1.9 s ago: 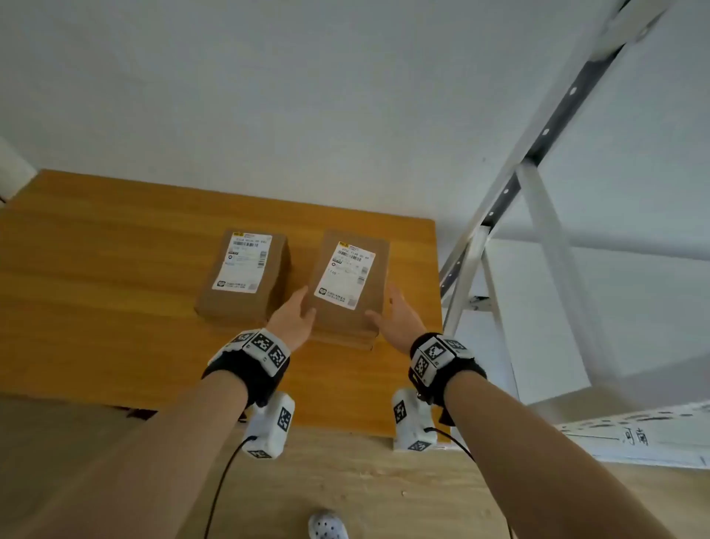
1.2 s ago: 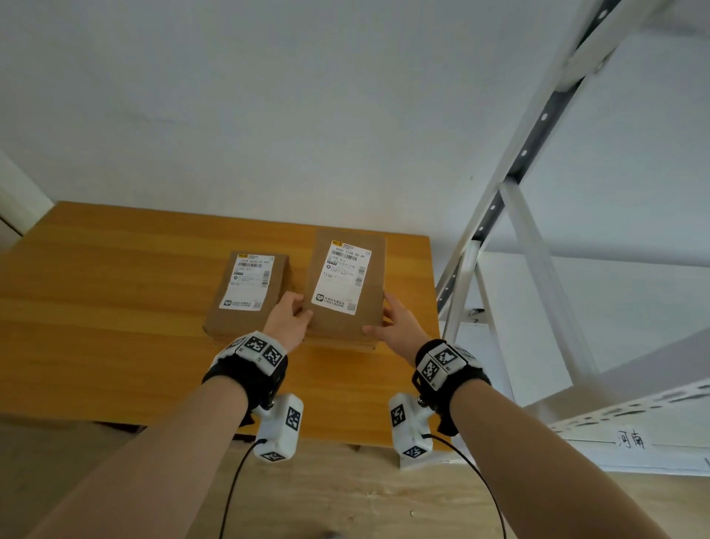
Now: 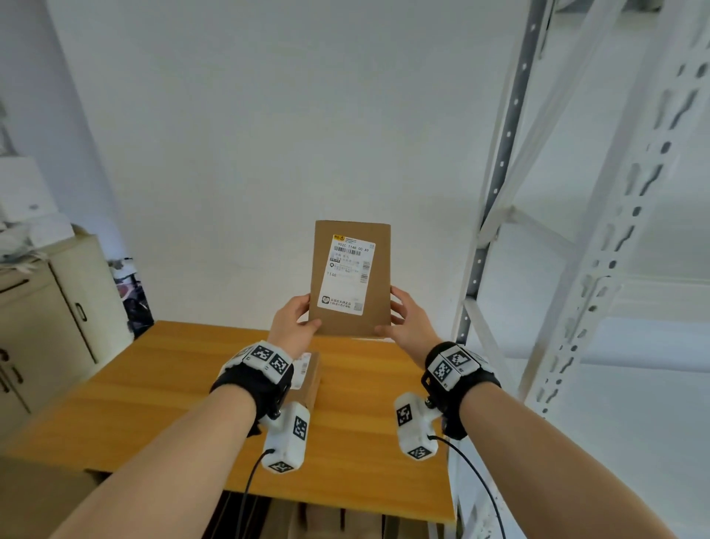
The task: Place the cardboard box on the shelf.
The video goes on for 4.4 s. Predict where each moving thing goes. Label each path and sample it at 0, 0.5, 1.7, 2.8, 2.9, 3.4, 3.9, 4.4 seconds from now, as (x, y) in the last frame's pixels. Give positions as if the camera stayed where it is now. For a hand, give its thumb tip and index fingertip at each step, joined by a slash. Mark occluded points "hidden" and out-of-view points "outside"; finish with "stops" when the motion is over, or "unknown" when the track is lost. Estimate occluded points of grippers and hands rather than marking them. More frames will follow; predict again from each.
larger cardboard box with white label: (351, 278) (367, 281) (701, 368) outside (691, 178) (625, 217) (614, 218) (618, 200)
left hand: (318, 322)/(313, 295) (322, 350)/(317, 308) outside outside outside outside/(696, 179) outside/(671, 178) outside
right hand: (375, 333)/(387, 289) (394, 363)/(413, 303) outside outside outside outside outside outside

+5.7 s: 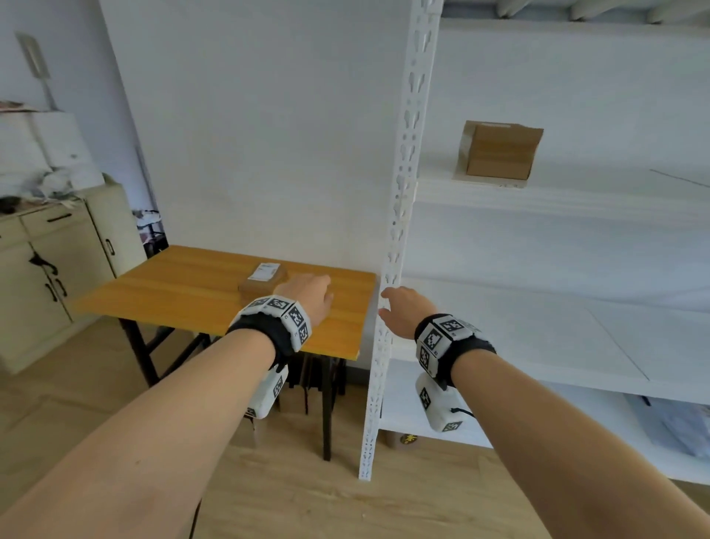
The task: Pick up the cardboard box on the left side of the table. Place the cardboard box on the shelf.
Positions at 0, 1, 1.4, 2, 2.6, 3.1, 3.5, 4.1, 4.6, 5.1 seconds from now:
smaller cardboard box with white label: (263, 281) (263, 281) (263, 281) (262, 277) (258, 239) (252, 211) (249, 208) (269, 229) (341, 266) (451, 311)
left hand: (333, 290)/(326, 288) (219, 271)/(222, 269) (230, 273)/(231, 272) (249, 281)/(247, 279) (241, 254)/(239, 244) (235, 230)/(232, 218) (228, 227)/(227, 213) (240, 257)/(240, 233) (310, 301)/(310, 269) (427, 350)/(417, 315)
right hand: (386, 306)/(385, 299) (262, 275)/(270, 278) (265, 269)/(270, 272) (261, 283)/(275, 276) (259, 256)/(276, 240) (256, 233)/(271, 212) (253, 234)/(270, 209) (270, 265)/(295, 232) (350, 310)/(371, 267) (470, 358)/(483, 316)

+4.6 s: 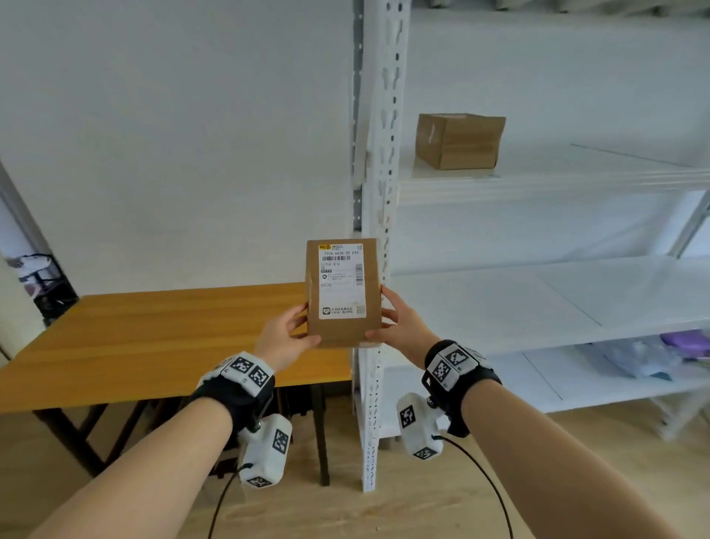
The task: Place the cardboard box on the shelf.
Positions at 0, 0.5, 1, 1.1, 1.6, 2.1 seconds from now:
smaller cardboard box with white label: (343, 292) (469, 315) (468, 295) (463, 293) (438, 294) (434, 297)
left hand: (322, 342)/(308, 303) (459, 363)/(434, 327) (459, 323)/(442, 305) (455, 318)/(438, 302) (429, 310)/(418, 303) (425, 308)/(415, 304)
right hand: (368, 341)/(376, 287) (499, 359)/(495, 312) (495, 321)/(488, 293) (488, 316)/(482, 292) (457, 307)/(452, 291) (452, 308)/(447, 297)

